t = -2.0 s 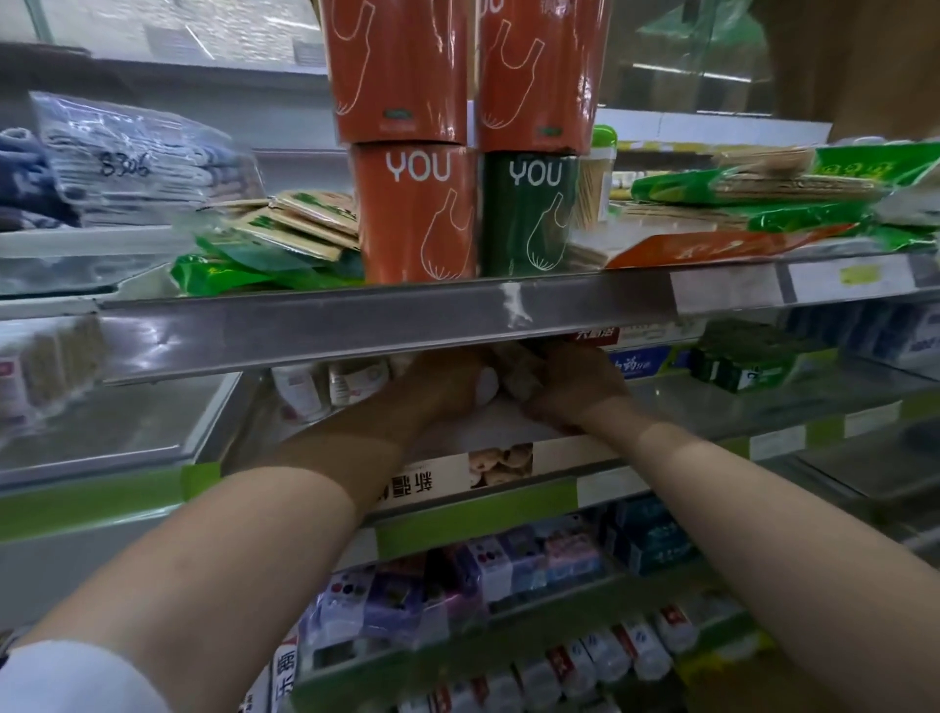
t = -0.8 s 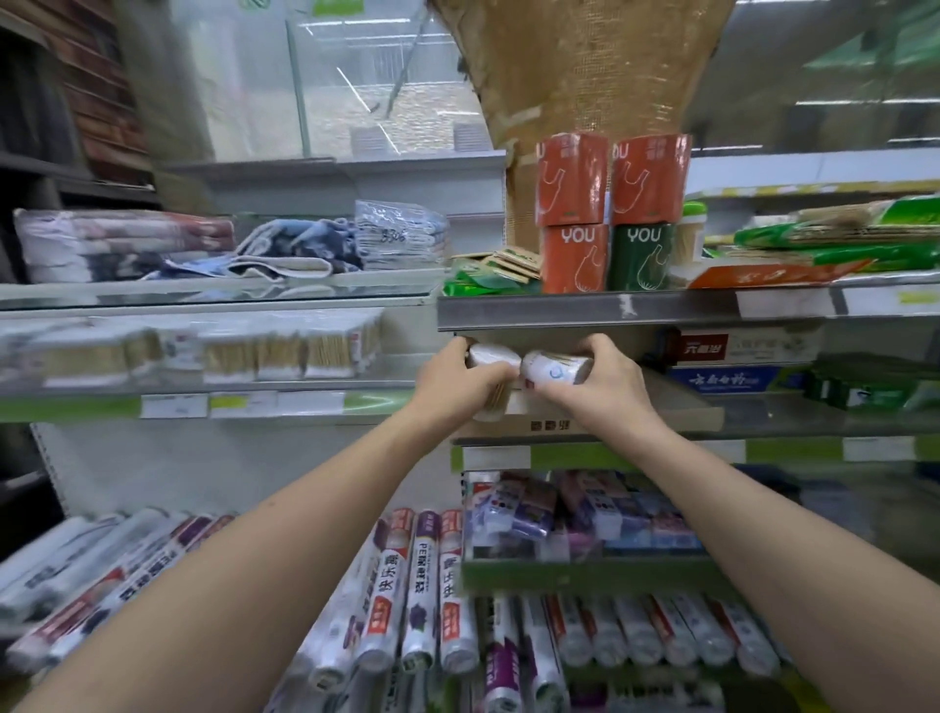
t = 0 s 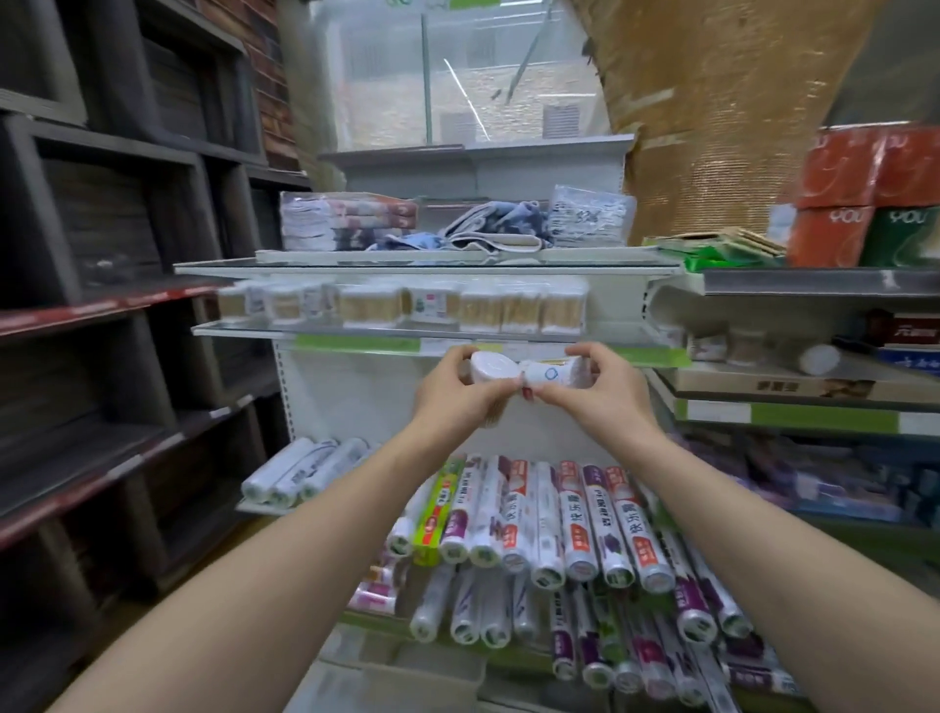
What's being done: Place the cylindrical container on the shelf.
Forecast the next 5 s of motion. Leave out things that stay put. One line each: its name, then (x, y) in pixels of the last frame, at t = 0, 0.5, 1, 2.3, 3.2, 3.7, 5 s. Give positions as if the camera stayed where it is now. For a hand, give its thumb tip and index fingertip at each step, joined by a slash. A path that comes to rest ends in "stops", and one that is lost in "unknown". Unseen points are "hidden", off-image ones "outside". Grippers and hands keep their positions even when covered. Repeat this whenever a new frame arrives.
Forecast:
cylindrical cotton swab container: (493, 373) (306, 356) (240, 331) (208, 294) (190, 291) (207, 293) (216, 298)
cylindrical cotton swab container: (557, 373) (376, 344) (297, 325) (279, 302) (293, 297) (309, 299) (309, 301)
left hand: (523, 377)/(486, 354) (331, 388)/(308, 343) (245, 329)/(240, 309) (259, 316)/(252, 284) (234, 293)/(228, 300) (234, 287)/(237, 293) (253, 304)/(250, 283)
right hand: (535, 387)/(566, 346) (355, 361)/(391, 323) (286, 332)/(310, 303) (249, 294)/(297, 279) (268, 289)/(309, 278) (287, 303)/(327, 285) (289, 305)/(326, 292)

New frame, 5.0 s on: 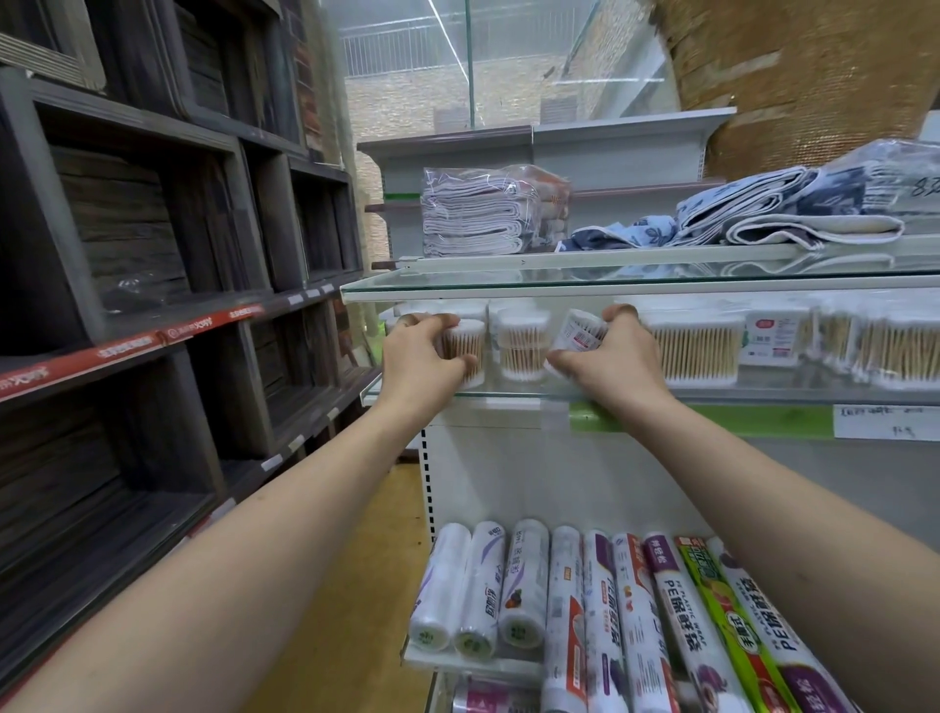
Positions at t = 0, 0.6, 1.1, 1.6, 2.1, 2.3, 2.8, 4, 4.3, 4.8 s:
cylindrical cotton swab container: (576, 343) (560, 344) (570, 345) (569, 338) (557, 333) (554, 337) (554, 324) (563, 330) stops
left hand: (474, 351)/(454, 314) (467, 345)/(452, 313) (542, 368)/(540, 324) (513, 357)/(524, 318) (444, 354)/(458, 322) (434, 349)/(448, 322) (429, 337)/(443, 316) (541, 404)/(540, 375) (747, 456)/(723, 413) outside
right hand: (546, 352)/(599, 324) (552, 324)/(571, 323) (576, 302)/(579, 322) (552, 348)/(583, 313) (539, 339)/(557, 299) (552, 335)/(572, 317) (560, 319)/(568, 323) (601, 387)/(621, 343) (819, 479)/(844, 405) outside

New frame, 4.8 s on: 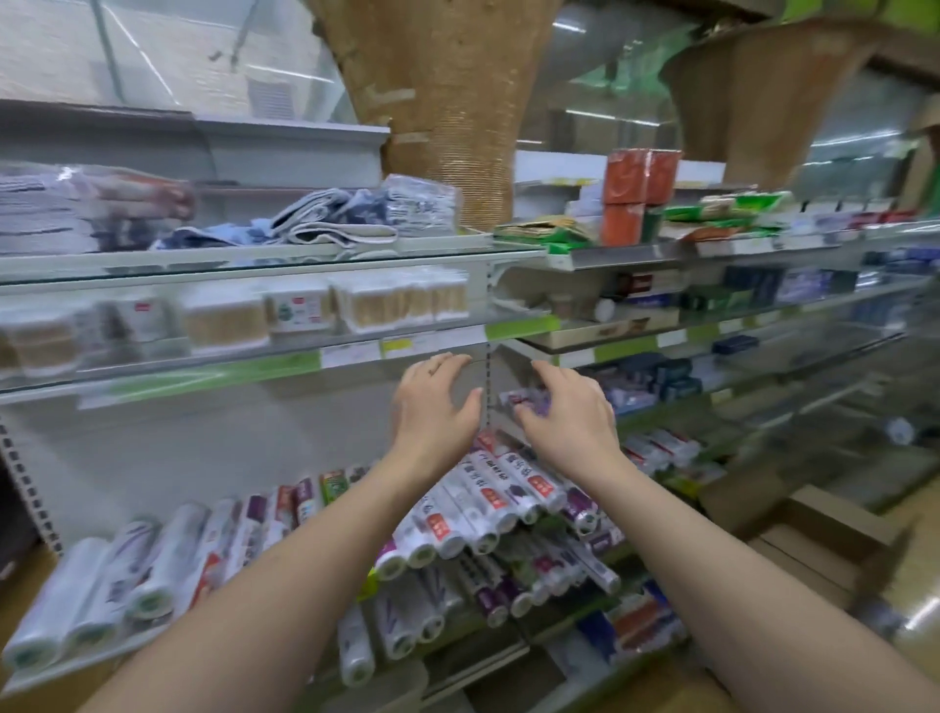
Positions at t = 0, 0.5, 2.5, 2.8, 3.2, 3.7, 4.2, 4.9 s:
cylindrical cotton swab container: hidden (594, 298) (585, 303) (584, 298) (577, 304) (488, 340) (334, 375) (140, 360)
cylindrical cotton swab container: (599, 310) (599, 310) (599, 305) (601, 297) (596, 301) (526, 324) (371, 353) (188, 343)
left hand: (476, 387)/(464, 358) (582, 351)/(572, 328) (589, 295)/(587, 295) (590, 288)/(582, 292) (595, 296)/(569, 285) (507, 333)/(468, 314) (348, 358)/(296, 341) (166, 338)/(91, 329)
right hand: (519, 400)/(537, 356) (603, 353)/(620, 321) (592, 300)/(586, 296) (599, 297)/(597, 292) (592, 298)/(588, 285) (527, 325)/(517, 302) (375, 351)/(359, 311) (192, 327)/(179, 318)

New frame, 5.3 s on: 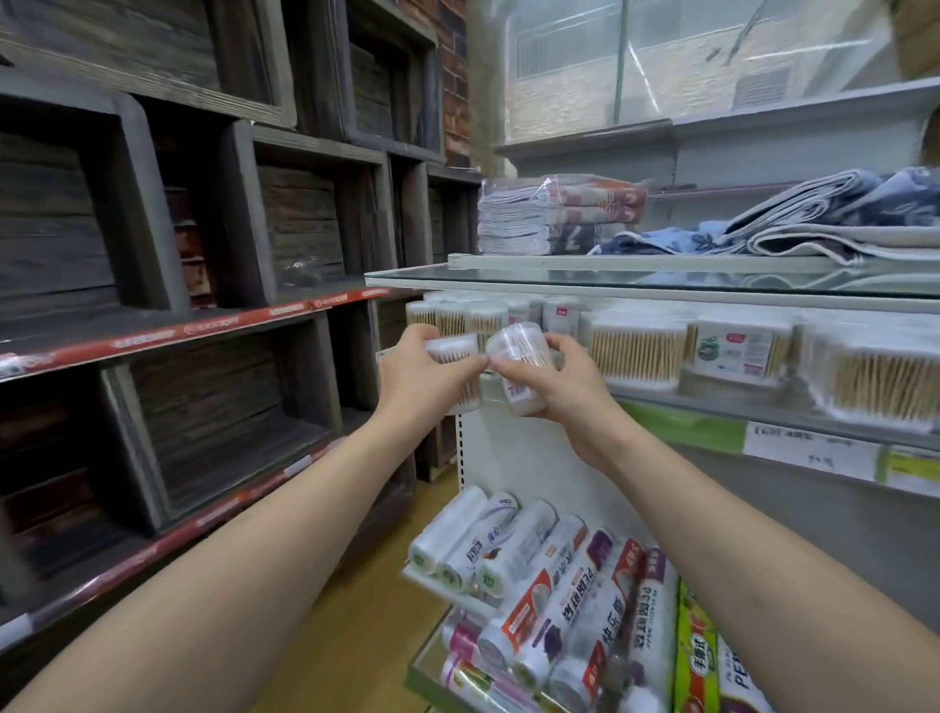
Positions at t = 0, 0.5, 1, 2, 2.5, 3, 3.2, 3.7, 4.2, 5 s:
cylindrical cotton swab container: (457, 370) (439, 355) (445, 347) (448, 335) (454, 333) (467, 331) (485, 338) (517, 334) stops
cylindrical cotton swab container: (523, 368) (499, 349) (513, 331) (545, 328) (543, 324) hidden hidden hidden hidden hidden
left hand: (484, 353)/(438, 328) (454, 339)/(429, 315) (462, 328)/(444, 309) (463, 314)/(442, 298) (467, 314)/(450, 301) (480, 303)/(468, 298) (461, 274)/(478, 298) (446, 277)/(469, 304) (410, 287)/(429, 304) (417, 300)/(426, 306)
right hand: (490, 360)/(523, 338) (478, 336)/(502, 344) (489, 320)/(524, 321) (543, 323)/(557, 326) (527, 327)/(548, 330) (503, 311)/(502, 321) (487, 311)/(495, 330) (493, 341)/(529, 330) (515, 346)/(532, 340) (507, 337)/(525, 301)

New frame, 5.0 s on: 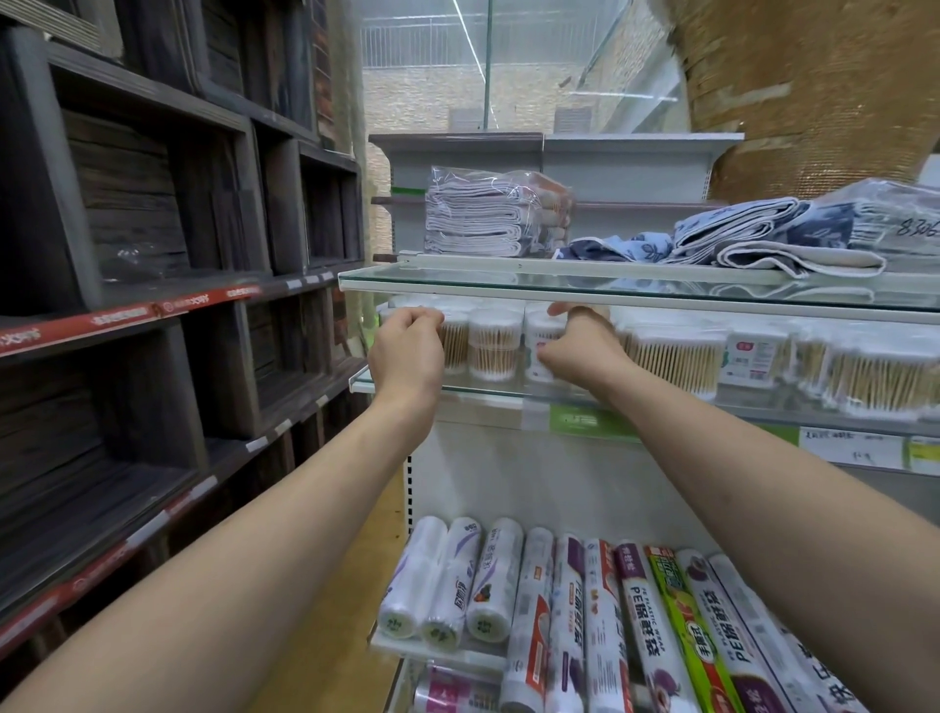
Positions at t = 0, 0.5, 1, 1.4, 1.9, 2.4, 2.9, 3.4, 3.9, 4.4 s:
left hand: (436, 310)/(449, 317) (441, 314)/(454, 318) (442, 312)/(456, 316) (439, 313)/(455, 318) (436, 319)/(453, 319) (431, 320)/(449, 321) (430, 324)/(448, 324) (475, 330)/(481, 329) (636, 408)/(625, 384) outside
right hand: (538, 352)/(546, 310) (567, 353)/(560, 306) (553, 350)/(544, 310) (544, 344)/(544, 309) (551, 353)/(560, 309) (532, 345)/(560, 315) (524, 341)/(557, 309) (546, 351)/(565, 324) (703, 423)/(722, 384) outside

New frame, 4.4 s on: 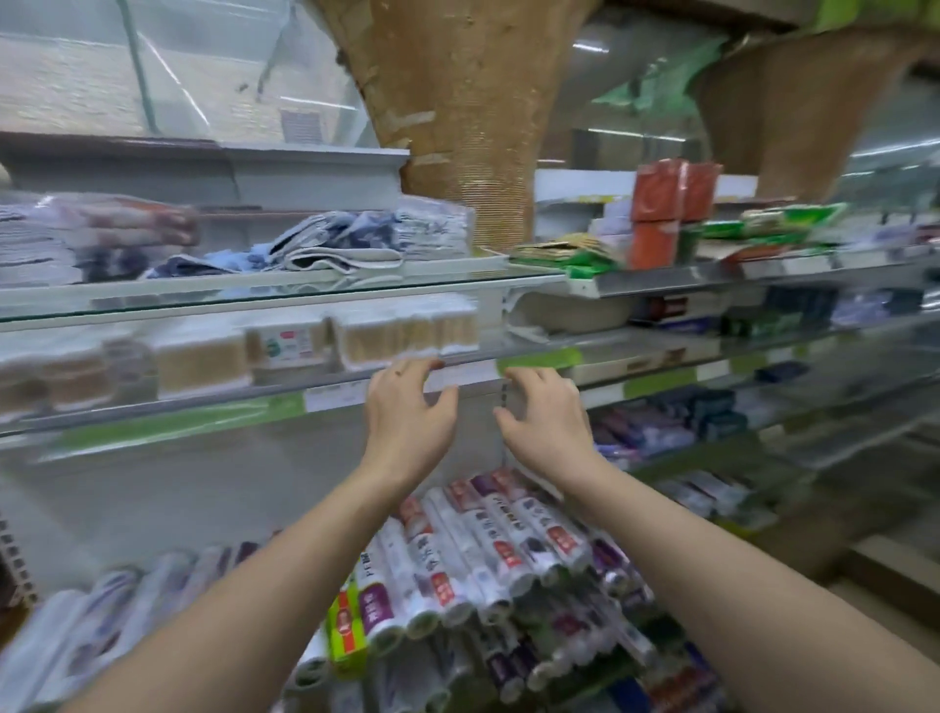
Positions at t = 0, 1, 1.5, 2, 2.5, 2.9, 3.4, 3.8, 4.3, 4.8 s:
cylindrical cotton swab container: hidden hidden hidden (555, 345) (588, 337) (610, 351) (483, 437) (294, 500) (105, 461) outside
cylindrical cotton swab container: hidden hidden (563, 340) (577, 338) (617, 323) (644, 333) (523, 407) (351, 443) (169, 403) (56, 407)
left hand: (449, 384)/(443, 366) (565, 325)/(558, 326) (545, 347)/(541, 344) (560, 344)/(554, 344) (596, 313)/(583, 321) (623, 331)/(595, 332) (494, 398)/(459, 409) (312, 448)/(255, 467) (133, 410)/(84, 426) (6, 411)/outside
right hand: (497, 408)/(507, 374) (601, 343)/(605, 325) (574, 355)/(554, 338) (583, 350)/(582, 333) (613, 333)/(620, 321) (642, 338)/(650, 324) (519, 382)/(526, 393) (345, 412)/(346, 412) (162, 422)/(190, 375) (28, 408)/(94, 382)

